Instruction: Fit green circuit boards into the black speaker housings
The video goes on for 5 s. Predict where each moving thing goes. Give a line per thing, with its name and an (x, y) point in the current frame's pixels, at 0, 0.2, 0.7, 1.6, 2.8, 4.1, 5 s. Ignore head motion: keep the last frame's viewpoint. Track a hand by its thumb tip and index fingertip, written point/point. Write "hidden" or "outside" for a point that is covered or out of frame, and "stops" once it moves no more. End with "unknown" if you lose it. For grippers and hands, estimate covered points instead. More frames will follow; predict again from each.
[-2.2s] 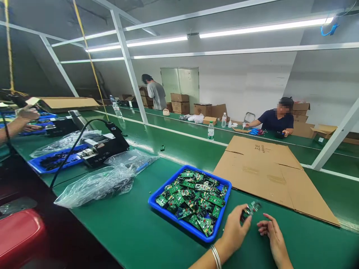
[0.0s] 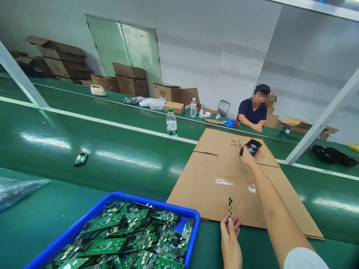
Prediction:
green circuit board: (230, 209) (223, 208) (219, 210) outside outside outside outside
black speaker housing: (252, 148) (248, 152) (233, 174) outside outside stops
left hand: (228, 218)/(230, 219) (222, 217)/(226, 219) (219, 220)/(218, 217) outside outside unknown
right hand: (240, 158)/(241, 149) (235, 160)/(238, 155) (242, 173)/(242, 171) outside outside outside outside

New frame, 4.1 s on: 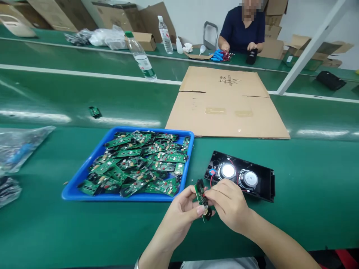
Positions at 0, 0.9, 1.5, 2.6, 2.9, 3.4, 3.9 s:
green circuit board: (203, 200) (223, 187) (229, 175) (230, 174) (231, 178) (229, 179) (230, 170)
left hand: (208, 208)/(206, 195) (230, 189)/(221, 179) (235, 178)/(226, 166) (235, 178)/(236, 167) (235, 181)/(238, 171) (235, 184)/(232, 175) (235, 175)/(230, 166)
right hand: (212, 195)/(205, 198) (249, 175)/(243, 178) (237, 181)/(237, 181) (238, 177)/(234, 180) (236, 178)/(238, 184) (231, 164)/(232, 169) (245, 176)/(244, 178)

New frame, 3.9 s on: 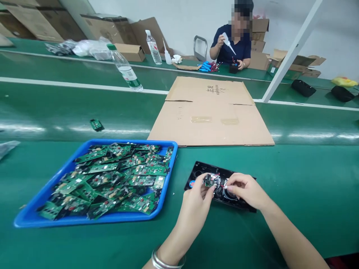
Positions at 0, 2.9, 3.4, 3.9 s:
left hand: (214, 186)/(212, 176) (107, 120)/(107, 124) unknown

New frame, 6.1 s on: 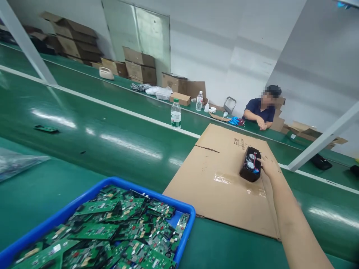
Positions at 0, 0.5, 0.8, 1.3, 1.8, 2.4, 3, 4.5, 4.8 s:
black speaker housing: (251, 164) (260, 204) outside outside stops
right hand: (266, 163)/(258, 160) (260, 209)/(261, 210) outside outside outside outside outside outside outside

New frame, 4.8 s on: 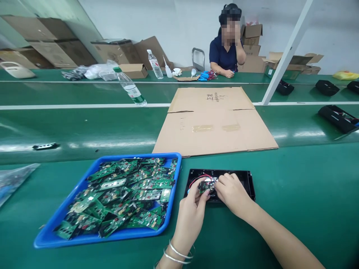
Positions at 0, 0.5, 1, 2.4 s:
left hand: (209, 190)/(208, 179) (210, 191)/(209, 180) (208, 192)/(210, 180) (206, 197)/(208, 187)
right hand: (217, 185)/(217, 190) (219, 187)/(218, 193) (218, 188)/(218, 195) (221, 180)/(220, 179)

